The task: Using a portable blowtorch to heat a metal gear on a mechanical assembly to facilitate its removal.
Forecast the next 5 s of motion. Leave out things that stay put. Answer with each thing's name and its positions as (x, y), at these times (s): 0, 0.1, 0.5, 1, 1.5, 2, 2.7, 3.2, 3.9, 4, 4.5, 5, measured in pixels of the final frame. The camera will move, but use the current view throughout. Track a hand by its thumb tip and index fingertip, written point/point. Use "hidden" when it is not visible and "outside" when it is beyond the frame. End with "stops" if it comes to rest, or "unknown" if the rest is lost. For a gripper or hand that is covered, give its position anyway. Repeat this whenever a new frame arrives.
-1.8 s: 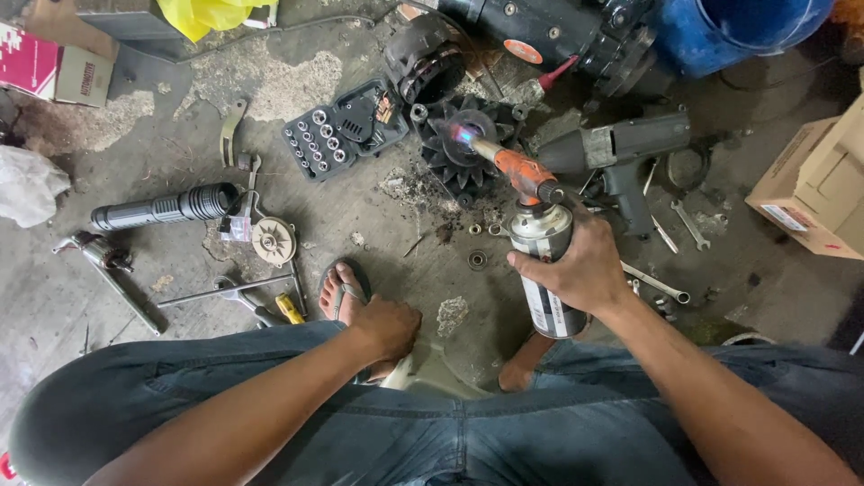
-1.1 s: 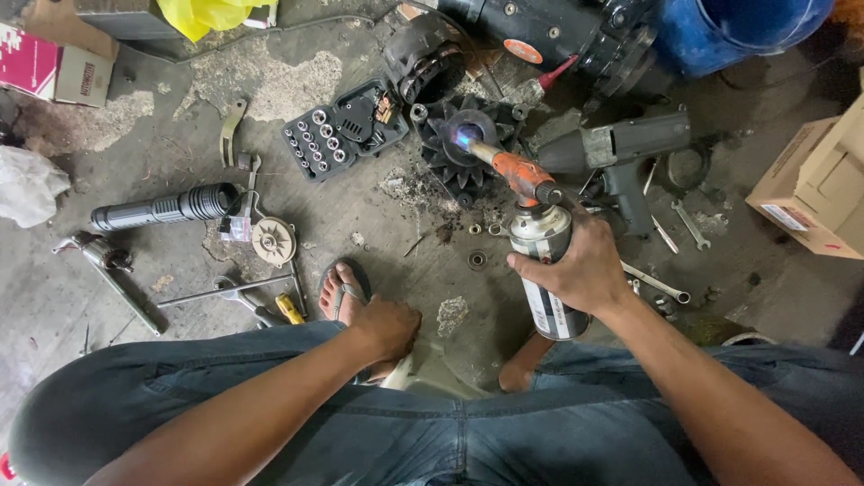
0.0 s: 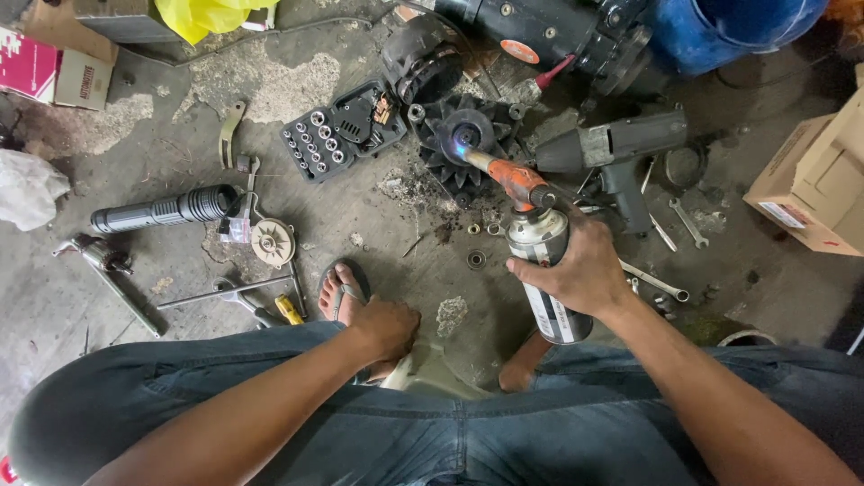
right hand: (508, 270)/(528, 224) (508, 270)/(526, 222) (505, 267)/(525, 218) (509, 262)/(529, 214) (506, 261)/(528, 211) (510, 258)/(533, 207) (507, 251)/(535, 214) (504, 252)/(536, 214) (504, 255)/(537, 221) (504, 255)/(536, 221) (502, 256)/(534, 225) (498, 264)/(527, 231)

